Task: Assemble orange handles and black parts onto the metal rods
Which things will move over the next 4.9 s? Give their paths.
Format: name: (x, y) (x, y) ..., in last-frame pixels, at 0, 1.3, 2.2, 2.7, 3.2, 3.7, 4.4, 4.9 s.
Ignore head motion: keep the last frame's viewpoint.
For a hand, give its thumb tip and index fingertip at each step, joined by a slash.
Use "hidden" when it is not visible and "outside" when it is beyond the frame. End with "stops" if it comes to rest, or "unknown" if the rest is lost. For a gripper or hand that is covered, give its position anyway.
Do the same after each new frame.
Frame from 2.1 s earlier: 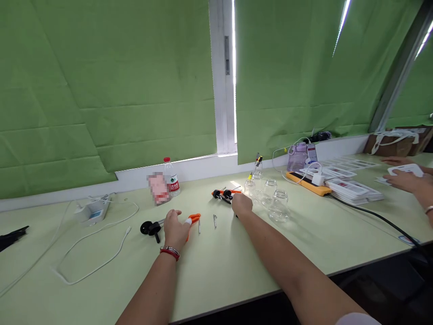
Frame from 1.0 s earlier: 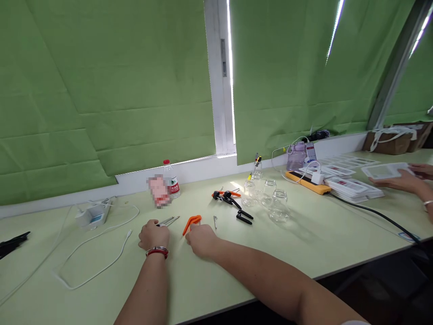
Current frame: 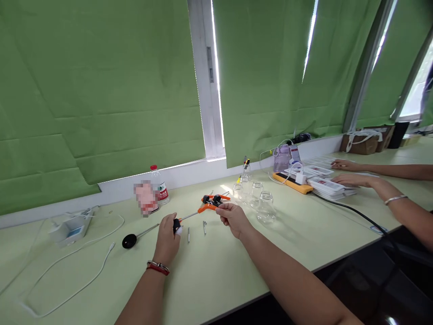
black round head with metal rod: (177, 225) (191, 234) (194, 237) (186, 234) (181, 229) (186, 232) (192, 233) (193, 234)
orange handle: (206, 208) (197, 225) (199, 231) (196, 227) (190, 222) (194, 225) (198, 227) (199, 227)
small metal pin: (189, 235) hidden hidden hidden hidden (199, 249) (195, 249) hidden
left hand: (177, 227)/(178, 214) (196, 234)/(194, 226) (198, 241)/(198, 229) (185, 222)/(189, 221) (180, 220)/(184, 221) (185, 221)/(190, 223) (188, 222)/(194, 226) (190, 223)/(195, 227)
right hand: (215, 210)/(218, 209) (207, 232)/(204, 230) (205, 238)/(203, 235) (209, 227)/(206, 230) (214, 245)/(205, 246) (209, 252)/(199, 255) (206, 259)/(197, 261) (206, 258)/(203, 261)

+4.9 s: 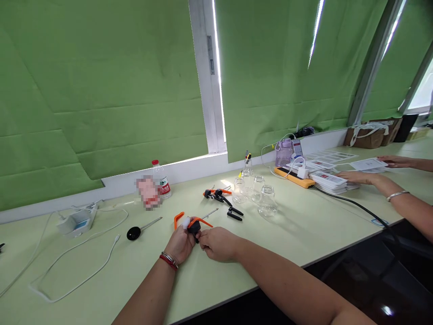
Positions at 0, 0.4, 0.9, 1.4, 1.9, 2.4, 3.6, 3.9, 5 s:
black round head with metal rod: (195, 227) (195, 227) (196, 227) (196, 228) (194, 231) (193, 225) (186, 221) stops
orange handle: (200, 220) (201, 220) (198, 220) (202, 221) (201, 220) (199, 218) (188, 212) stops
black plastic tube part: (235, 216) (235, 216) (235, 216) (235, 216) (235, 216) hidden (211, 225) (204, 226) (203, 226)
left hand: (191, 216)/(197, 220) (191, 216)/(197, 220) (192, 215)/(198, 221) (192, 216)/(198, 221) (192, 216)/(199, 223) (190, 216)/(193, 218) (183, 216)/(186, 217) (182, 215)/(185, 216) (185, 214)/(191, 216)
right hand: (208, 249)/(205, 252) (210, 250)/(202, 251) (206, 243)/(203, 245) (198, 210)/(198, 209) (194, 223)/(191, 223) (216, 203)/(213, 202) (215, 229)/(212, 229) (205, 231)/(203, 231) (204, 225)/(202, 228)

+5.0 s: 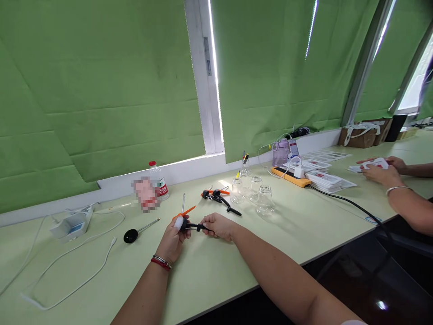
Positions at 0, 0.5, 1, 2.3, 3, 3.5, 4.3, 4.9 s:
black round head with metal rod: (184, 224) (183, 224) (183, 223) (188, 216) (193, 215) stops
black plastic tube part: (202, 227) (201, 229) (201, 228) (206, 230) (205, 234) (205, 235) (204, 234) (206, 237)
left hand: (183, 216)/(189, 217) (195, 230)/(190, 218) (196, 228)/(190, 218) (206, 237)/(189, 207) (210, 242)/(197, 207) (210, 243)/(196, 207) (210, 240)/(197, 207) (214, 243)/(200, 209)
right hand: (202, 226)/(200, 229) (202, 227)/(200, 231) (202, 226)/(200, 230) (198, 219)/(195, 227) (196, 220)/(195, 229) (197, 220)/(194, 228) (198, 217)/(193, 227) (194, 223)/(197, 231)

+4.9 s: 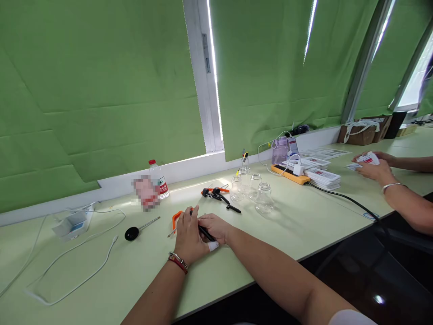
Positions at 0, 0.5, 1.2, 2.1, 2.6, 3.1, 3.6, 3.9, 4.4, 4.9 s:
black round head with metal rod: (192, 213) (191, 213) (189, 212) (189, 227) (187, 229) (188, 233) (189, 238) (189, 231) (191, 216) hidden
black plastic tube part: (206, 234) (205, 235) (200, 224) (202, 225) (200, 227) (198, 231) (203, 236) (200, 232) (197, 222) (203, 235)
left hand: (214, 239)/(200, 206) (204, 237)/(199, 208) (202, 234)/(196, 206) (195, 225)/(197, 224) (196, 226)/(194, 230) (196, 225)/(197, 228) (193, 220)/(201, 214) (188, 215)/(187, 207) (206, 234)/(192, 208) (206, 235)/(196, 206)
right hand: (194, 221)/(197, 228) (193, 230)/(192, 220) (192, 231)/(198, 220) (205, 232)/(202, 226) (201, 232)/(200, 226) (200, 233)/(200, 227) (196, 232)/(194, 235) (196, 229)/(198, 233) (193, 221)/(195, 223) (191, 225)/(193, 222)

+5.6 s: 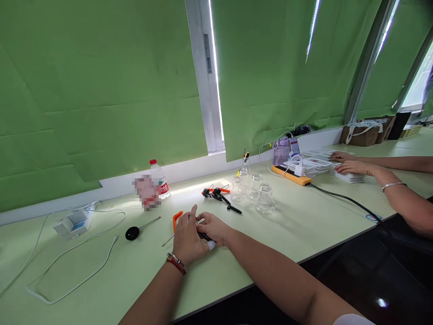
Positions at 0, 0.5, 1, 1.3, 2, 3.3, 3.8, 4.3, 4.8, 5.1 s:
black round head with metal rod: hidden (187, 220) (193, 232) (197, 241) stops
orange handle: hidden (184, 228) (183, 247) (187, 254) stops
black plastic tube part: (204, 237) (194, 228) (180, 223) (190, 228) (192, 228) stops
tiny screw: hidden (206, 215) (206, 215) (206, 215) (197, 218) (195, 222) hidden hidden hidden hidden
left hand: (211, 239)/(199, 206) (200, 230)/(185, 203) (176, 212)/(195, 212) (190, 217)/(203, 223) (193, 217)/(203, 223) (197, 217)/(204, 225) stops
right hand: (192, 225)/(196, 221) (212, 211)/(210, 210) (209, 219)/(207, 220) (210, 220)/(209, 221) (199, 220)/(197, 219) (197, 228)/(195, 225) (197, 230)/(195, 227) (197, 228)/(194, 226) (198, 229)/(195, 226) (198, 229)/(198, 226)

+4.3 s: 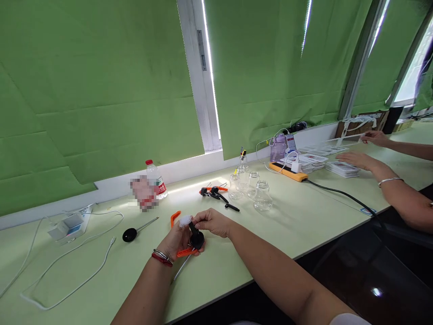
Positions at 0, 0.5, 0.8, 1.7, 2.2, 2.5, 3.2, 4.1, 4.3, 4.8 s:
left hand: (194, 216)/(205, 220) (195, 215)/(204, 222) (195, 215)/(204, 223) (194, 216)/(200, 227) stops
right hand: (195, 228)/(191, 226) (196, 229)/(193, 226) (195, 229)/(195, 226) (198, 237)/(196, 226) (198, 237)/(198, 226) (197, 236)/(199, 226) stops

